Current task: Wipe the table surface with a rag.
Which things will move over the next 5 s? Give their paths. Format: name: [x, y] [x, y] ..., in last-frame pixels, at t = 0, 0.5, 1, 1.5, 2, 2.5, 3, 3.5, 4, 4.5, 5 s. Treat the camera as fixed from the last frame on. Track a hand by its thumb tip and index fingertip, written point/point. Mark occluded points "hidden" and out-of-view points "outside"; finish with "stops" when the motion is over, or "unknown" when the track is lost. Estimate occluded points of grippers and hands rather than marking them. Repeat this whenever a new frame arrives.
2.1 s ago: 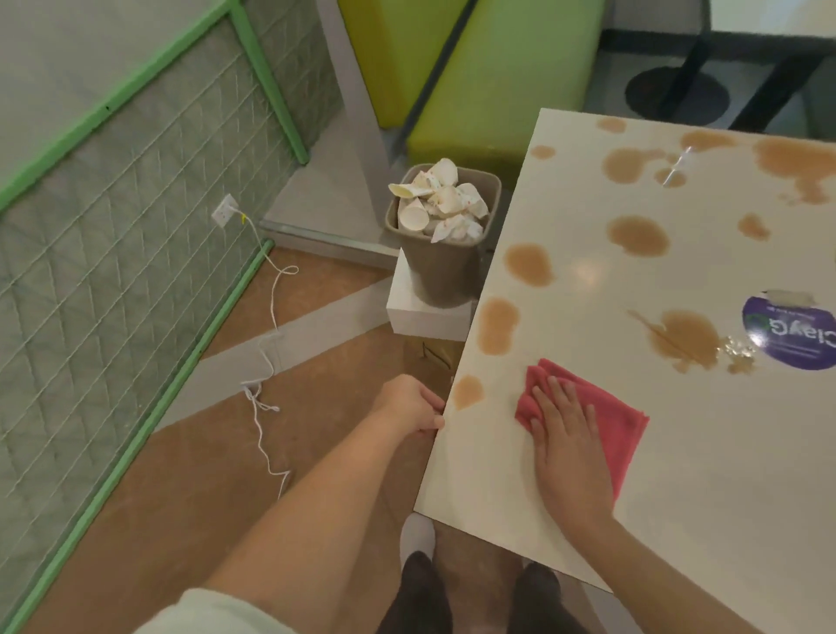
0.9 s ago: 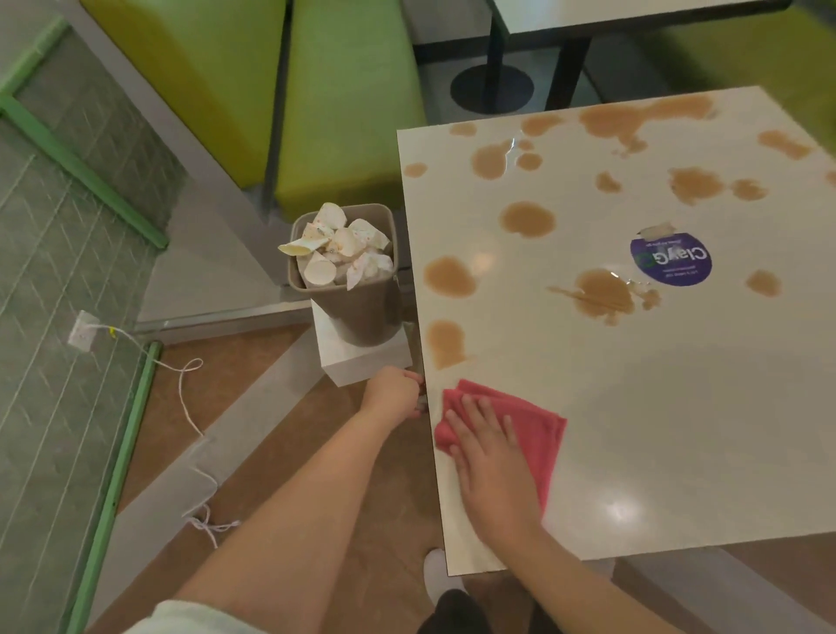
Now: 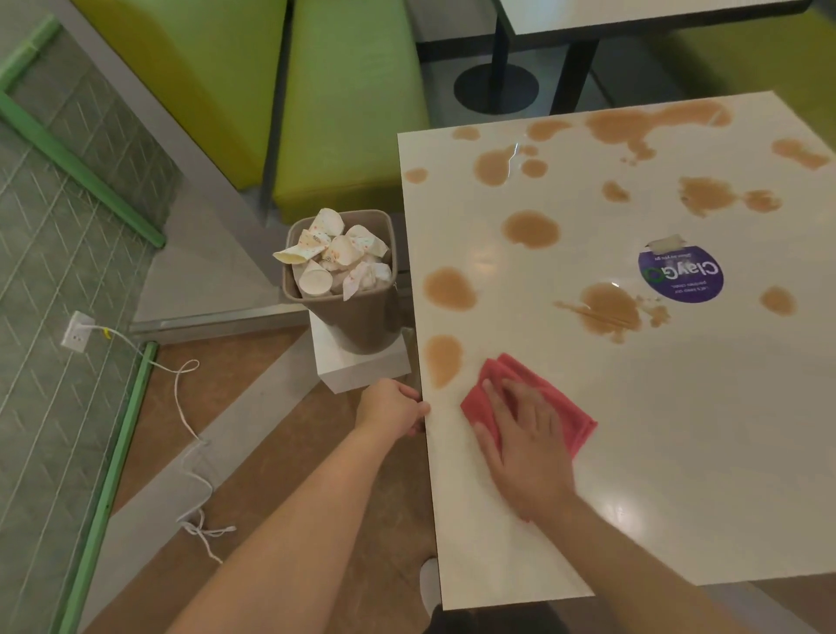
pink rag: [528, 412] [506, 364] [509, 361] [520, 364] [513, 354] [513, 321] [492, 318] [475, 296] [476, 294] [496, 291] [573, 309]
left hand: [426, 405]/[419, 398] [426, 405]/[423, 399] [422, 407]/[417, 405] [429, 399]/[427, 388] [414, 348]/[429, 347] [399, 326]/[414, 314] [408, 295]/[416, 288] [404, 290]/[415, 289] [419, 294]/[411, 289] [414, 287]/[408, 288] [412, 288]/[406, 272]
right hand: [482, 423]/[490, 384] [472, 353]/[465, 332] [477, 353]/[469, 332] [494, 354]/[487, 327] [481, 350]/[467, 329] [485, 316]/[484, 291] [468, 310]/[464, 285] [441, 288]/[441, 272] [442, 289]/[436, 270] [467, 289]/[459, 270] [541, 300]/[538, 284]

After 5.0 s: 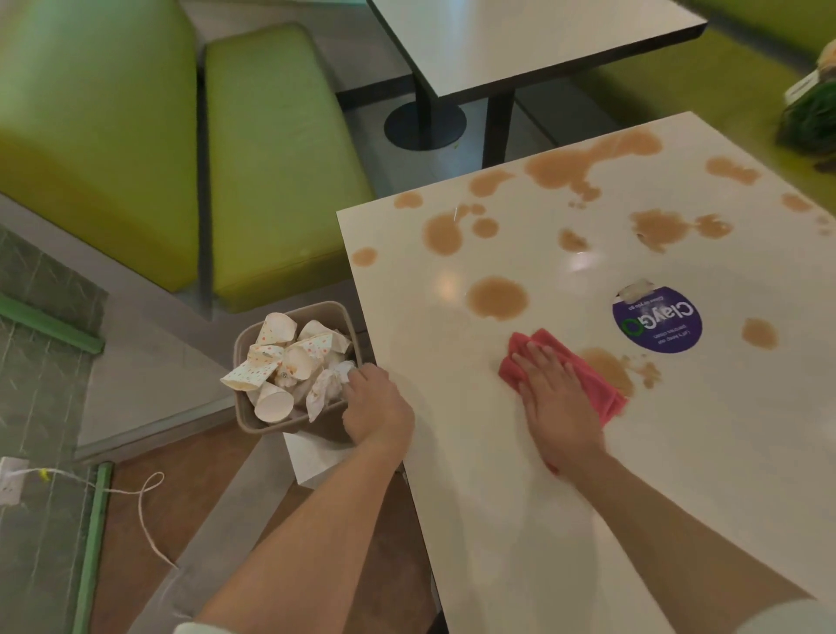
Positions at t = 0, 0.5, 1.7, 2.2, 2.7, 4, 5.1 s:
pink rag: [563, 386] [624, 385] [619, 357] [584, 324] [531, 309] [522, 316] [489, 323]
left hand: [385, 394]/[375, 376] [517, 388]/[512, 353] [544, 390]/[519, 342] [447, 331]/[443, 305] [433, 322]/[405, 292] [434, 321]/[405, 292] [386, 314]/[400, 285]
right hand: [528, 384]/[519, 359] [583, 380]/[573, 354] [586, 361]/[569, 336] [550, 318]/[547, 299] [497, 303]/[496, 286] [557, 298]/[554, 270] [451, 332]/[449, 302]

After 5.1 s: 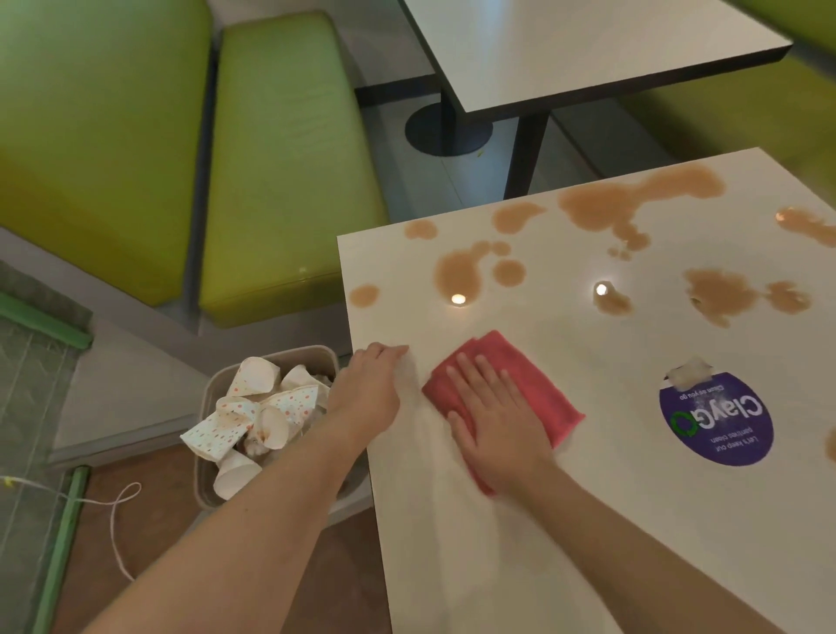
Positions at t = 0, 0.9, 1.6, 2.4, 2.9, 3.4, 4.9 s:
pink rag: [504, 400] [453, 310] [407, 301] [424, 365] [535, 297] [508, 274] [459, 288]
left hand: [380, 376]/[401, 339] [374, 348]/[355, 334] [376, 345]/[353, 335] [351, 319]/[350, 333] [391, 287]/[380, 294] [389, 287]/[378, 290] [388, 285]/[385, 276]
right hand: [457, 409]/[457, 366] [411, 304]/[415, 274] [382, 318]/[353, 301] [376, 382]/[368, 350] [494, 288]/[502, 261] [466, 260]/[474, 234] [422, 289]/[412, 262]

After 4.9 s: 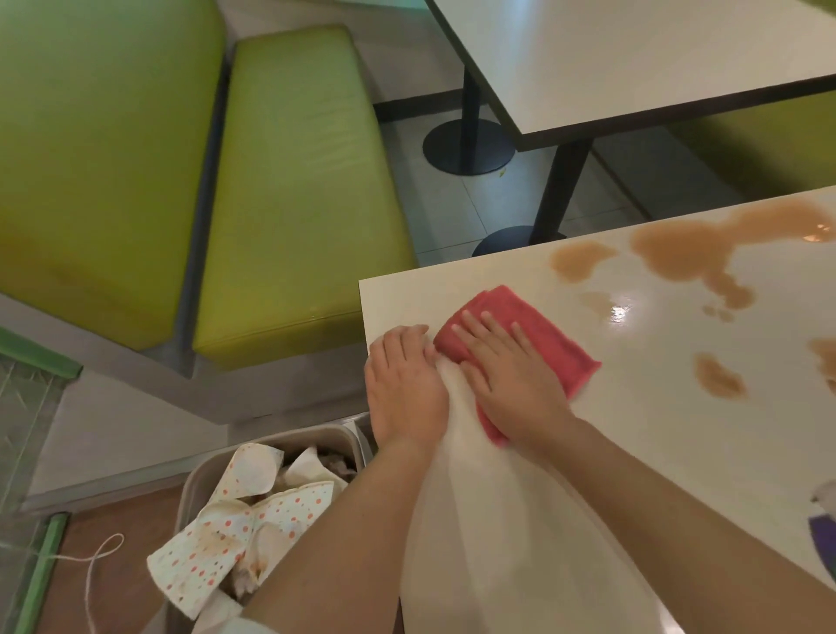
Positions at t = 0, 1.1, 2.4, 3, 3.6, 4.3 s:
pink rag: [517, 356] [716, 416] [759, 239] [661, 258] [613, 277] [661, 295]
left hand: [424, 348]/[420, 333] [546, 395]/[517, 359] [565, 336]/[506, 305] stops
right hand: [469, 356]/[456, 319] [653, 402]/[634, 355] [785, 190]/[754, 193] [625, 237]/[601, 226] [566, 285]/[540, 264] [614, 294]/[592, 264]

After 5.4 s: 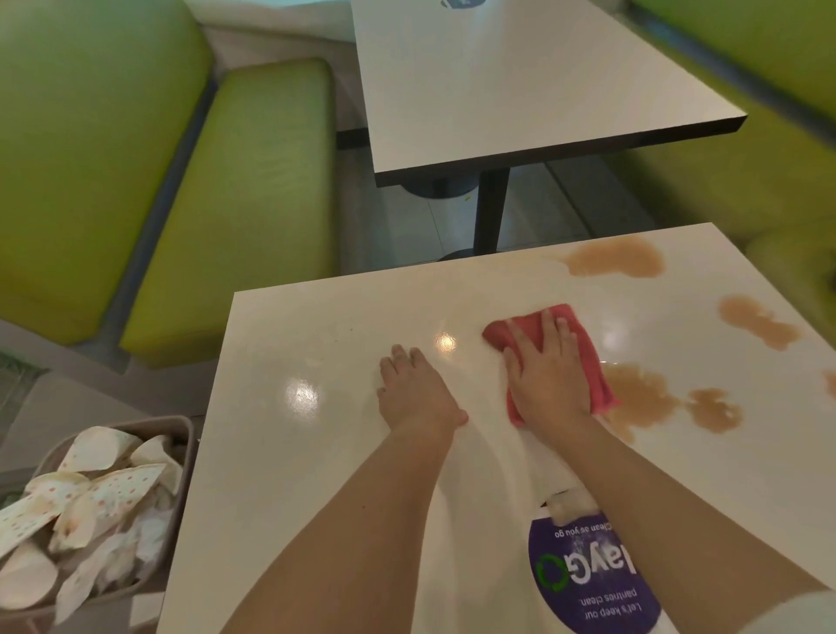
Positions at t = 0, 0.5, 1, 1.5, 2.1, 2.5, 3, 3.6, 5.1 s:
pink rag: [550, 362] [567, 337] [543, 378] [544, 418] [602, 414] [787, 466] [713, 464] [664, 378] outside
left hand: [460, 410]/[406, 342] [461, 408]/[407, 341] [460, 407]/[405, 341] [459, 406]/[410, 349] [455, 407]/[438, 374] [611, 482]/[533, 408] [603, 481]/[526, 401] [600, 478]/[526, 400] [506, 629]/[442, 529]
right hand: [517, 346]/[517, 320] [525, 321]/[530, 293] [487, 372]/[481, 345] [494, 416]/[480, 382] [612, 385]/[592, 376] [815, 431]/[787, 410] [661, 471]/[629, 427] [619, 371]/[604, 340] outside/[648, 599]

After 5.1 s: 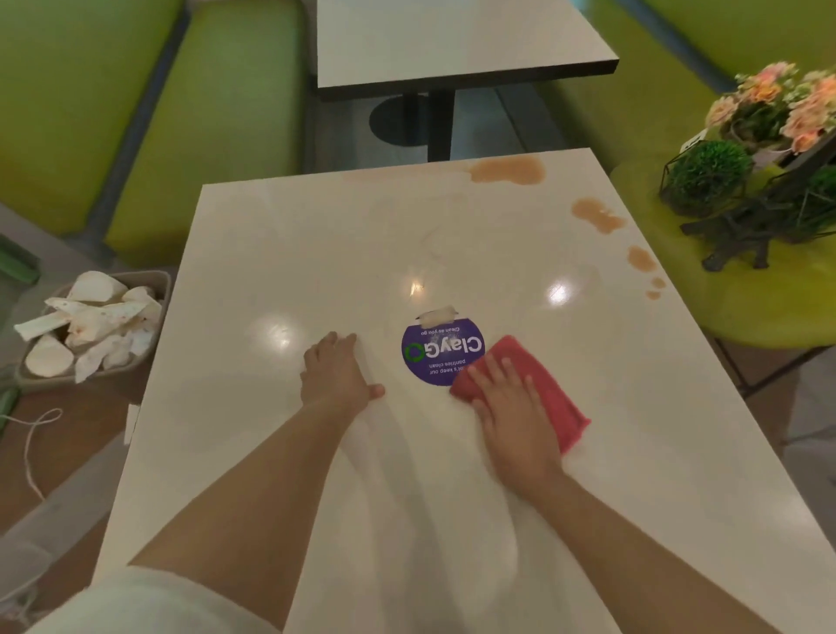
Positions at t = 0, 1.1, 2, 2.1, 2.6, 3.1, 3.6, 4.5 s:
pink rag: [522, 396] [466, 374] [445, 383] [440, 363] [499, 357] [466, 379] [435, 385] [498, 435]
left hand: [381, 385]/[346, 330] [381, 385]/[347, 330] [381, 385]/[347, 331] [382, 384]/[347, 330] [379, 384]/[346, 328] [381, 382]/[347, 329] [357, 351]/[351, 333] [405, 360]/[390, 339]
right hand: [481, 396]/[471, 365] [425, 381]/[418, 353] [407, 393]/[394, 371] [403, 367]/[391, 344] [463, 351]/[461, 324] [426, 374]/[432, 343] [390, 394]/[384, 363] [459, 454]/[452, 419]

